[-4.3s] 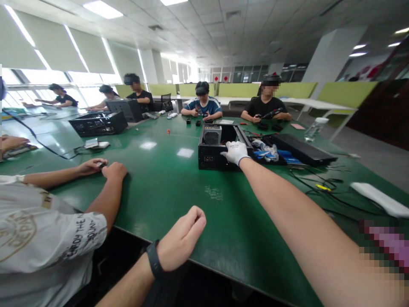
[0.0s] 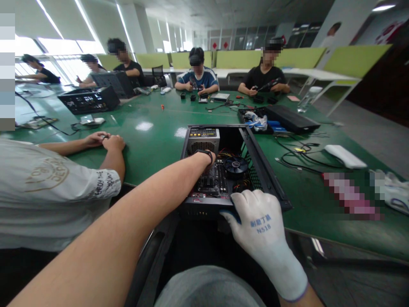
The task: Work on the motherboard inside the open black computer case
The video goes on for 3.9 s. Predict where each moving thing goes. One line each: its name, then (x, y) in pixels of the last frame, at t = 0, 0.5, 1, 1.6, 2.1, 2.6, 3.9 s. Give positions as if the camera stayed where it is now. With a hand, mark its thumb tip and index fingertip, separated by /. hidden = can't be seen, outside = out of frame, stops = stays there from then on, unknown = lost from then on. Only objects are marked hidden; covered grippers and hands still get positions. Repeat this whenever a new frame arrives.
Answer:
open black computer case: (227, 173) (227, 173) (227, 173) (218, 135) (215, 117) (214, 120) (227, 175)
left hand: (227, 161)/(220, 162) (221, 168)/(213, 164) (225, 161)/(218, 161) (206, 129)/(203, 139) (192, 150)/(192, 159) (192, 148)/(193, 150) (208, 177)/(210, 165)
right hand: (227, 210)/(235, 204) (227, 210)/(235, 205) (225, 210)/(235, 205) (216, 148)/(226, 143) (217, 123)/(220, 117) (215, 128)/(220, 122) (226, 214)/(234, 209)

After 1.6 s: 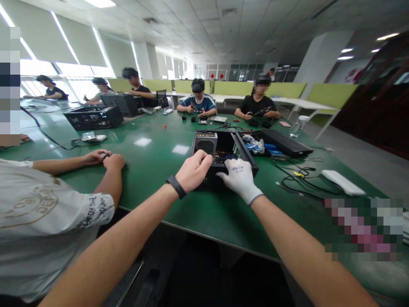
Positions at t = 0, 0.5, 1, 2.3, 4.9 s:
open black computer case: (220, 159) (216, 140) (215, 143) (233, 204) (233, 203)
left hand: (211, 156)/(208, 165) (196, 175)/(195, 183) (196, 173)/(196, 174) (211, 203)/(212, 189) (214, 203)/(212, 192)
right hand: (218, 172)/(228, 167) (217, 145)/(221, 140) (216, 151)/(221, 145) (233, 251)/(242, 245) (234, 251)/(242, 245)

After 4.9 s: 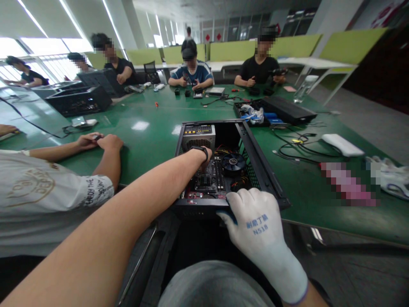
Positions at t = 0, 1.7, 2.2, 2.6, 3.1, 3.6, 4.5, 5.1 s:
open black computer case: (224, 170) (223, 170) (224, 170) (224, 169) (224, 170) (215, 141) (212, 117) (220, 152)
left hand: (209, 174)/(207, 164) (202, 172)/(203, 163) (206, 173)/(204, 164) (211, 173)/(205, 166) (214, 167)/(208, 161) (210, 118)/(209, 126) (192, 128)/(193, 133) (216, 149)/(210, 142)
right hand: (224, 210)/(231, 204) (224, 210)/(231, 203) (225, 210)/(231, 204) (224, 210)/(230, 204) (224, 209)/(232, 204) (217, 155)/(224, 148) (212, 123)/(217, 117) (221, 175)/(229, 170)

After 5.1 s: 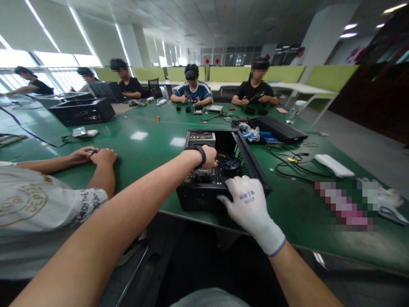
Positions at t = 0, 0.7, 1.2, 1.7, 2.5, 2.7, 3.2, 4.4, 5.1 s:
open black computer case: (220, 171) (225, 188) stops
left hand: (217, 167)/(210, 160) (205, 190)/(205, 176) (205, 188)/(204, 179) (203, 188)/(204, 181) (209, 190)/(207, 181) (205, 190)/(205, 182) (205, 191)/(205, 181) (206, 188)/(207, 178) (206, 190)/(204, 179)
right hand: (221, 195)/(229, 189) (227, 228)/(234, 222) stops

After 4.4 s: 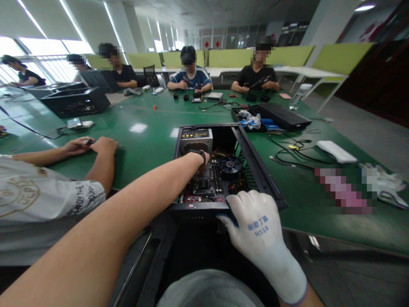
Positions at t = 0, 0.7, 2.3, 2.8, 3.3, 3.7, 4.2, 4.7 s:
open black computer case: (222, 172) (222, 172) (220, 173) (210, 130) (209, 128) (209, 128) (217, 163) (223, 173)
left hand: (204, 177)/(205, 167) (203, 179)/(202, 168) (218, 153)/(210, 155) (197, 139)/(197, 148) (186, 158)/(186, 163) (191, 141)/(191, 137) (208, 160)/(209, 151) (198, 176)/(203, 167)
right hand: (223, 213)/(230, 207) (223, 213)/(230, 207) (223, 208)/(231, 203) (209, 140)/(217, 133) unknown

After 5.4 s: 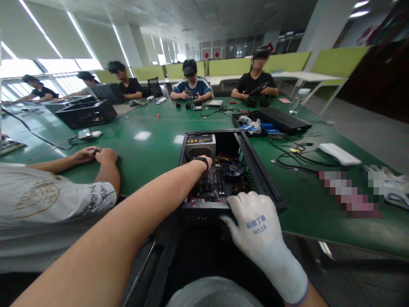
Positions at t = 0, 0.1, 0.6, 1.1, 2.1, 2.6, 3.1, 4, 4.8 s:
open black computer case: (225, 178) (225, 179) (225, 177) (225, 177) (225, 176) (225, 177) (224, 176) (206, 124) (211, 150)
right hand: (226, 214)/(232, 207) (226, 214)/(232, 208) (226, 214)/(231, 206) (225, 214)/(232, 207) (226, 214)/(232, 208) (226, 214)/(231, 208) (226, 211)/(232, 206) (208, 129)/(212, 123) (212, 165)/(219, 159)

